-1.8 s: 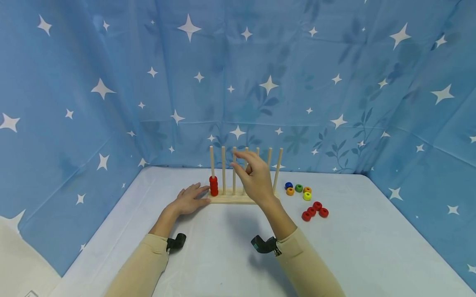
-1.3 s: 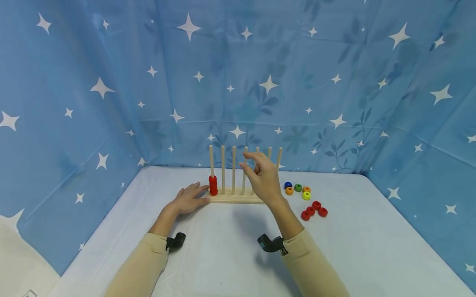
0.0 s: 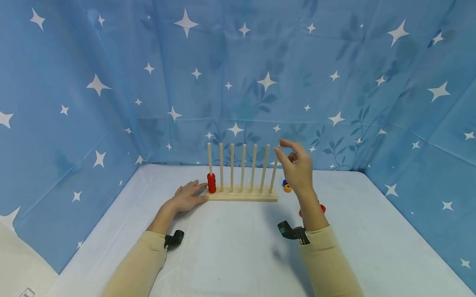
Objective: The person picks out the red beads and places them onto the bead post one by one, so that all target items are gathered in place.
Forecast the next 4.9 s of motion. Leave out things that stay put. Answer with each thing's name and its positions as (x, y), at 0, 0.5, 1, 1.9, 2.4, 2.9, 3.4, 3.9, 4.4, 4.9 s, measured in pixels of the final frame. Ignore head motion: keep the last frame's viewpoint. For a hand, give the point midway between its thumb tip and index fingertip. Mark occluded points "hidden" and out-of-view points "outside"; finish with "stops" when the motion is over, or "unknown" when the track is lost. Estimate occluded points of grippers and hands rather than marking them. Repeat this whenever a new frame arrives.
right hand: (281, 146) (298, 143) (302, 146) (306, 156) (310, 159) (314, 163) (316, 169) (317, 179) (317, 185) (317, 194)

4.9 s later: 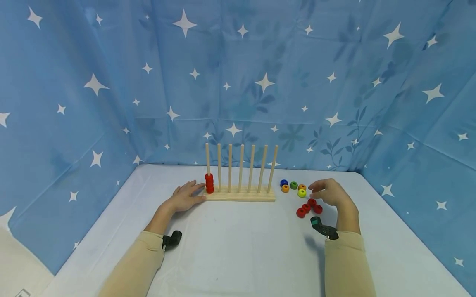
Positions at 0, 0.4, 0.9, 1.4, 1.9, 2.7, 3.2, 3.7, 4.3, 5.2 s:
red bead: (312, 202) (312, 202) (311, 202) (311, 202) (310, 200) (313, 191) (315, 180) (314, 167) (308, 155) (295, 150)
right hand: (315, 194) (315, 199) (315, 202) (314, 200) (313, 202) (317, 194) (318, 182) (318, 166) (311, 154) (297, 149)

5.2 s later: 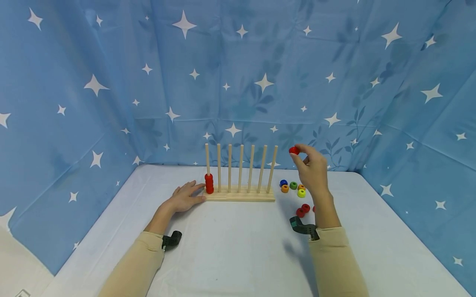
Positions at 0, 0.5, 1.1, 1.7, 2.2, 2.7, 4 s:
red bead: (294, 150) (281, 150) (271, 152) (261, 154) (248, 153) (237, 153) (216, 145)
right hand: (296, 149) (284, 150) (273, 151) (262, 153) (250, 153) (239, 153) (217, 146)

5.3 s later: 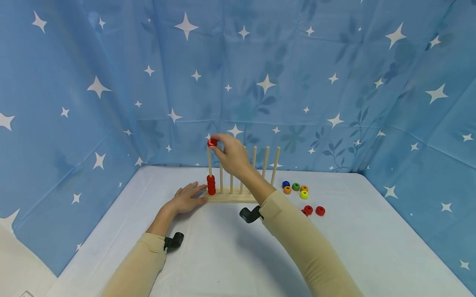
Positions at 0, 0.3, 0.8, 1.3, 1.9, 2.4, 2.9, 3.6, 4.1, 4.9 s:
red bead: (212, 143) (210, 142) (209, 144) (209, 144) (208, 145) (208, 144) (210, 173) stops
right hand: (212, 142) (210, 142) (209, 143) (208, 144) (209, 143) (209, 144) (210, 145) (214, 147) (224, 154) (237, 160)

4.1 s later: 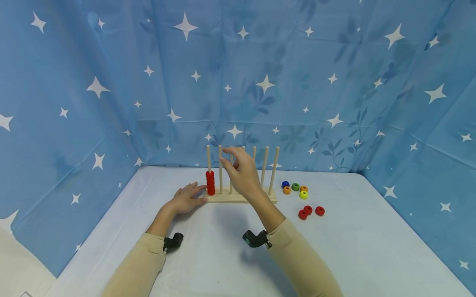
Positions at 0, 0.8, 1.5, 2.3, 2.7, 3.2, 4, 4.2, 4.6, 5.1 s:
right hand: (224, 154) (237, 160) (248, 159) (271, 150) (280, 149) (291, 152) (303, 163) (304, 168) (304, 178) (306, 187)

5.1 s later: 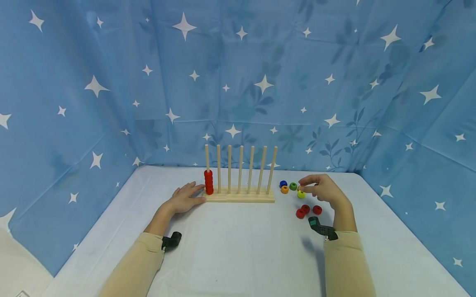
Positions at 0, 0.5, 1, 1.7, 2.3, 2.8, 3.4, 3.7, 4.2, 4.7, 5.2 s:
red bead: (305, 209) (305, 209) (305, 209) (305, 208) (305, 208) (305, 207) (305, 192) (303, 183) (298, 167) (290, 161) (283, 159)
right hand: (304, 186) (306, 197) (307, 205) (309, 210) (309, 209) (309, 210) (308, 195) (305, 184) (300, 167) (293, 161) (286, 159)

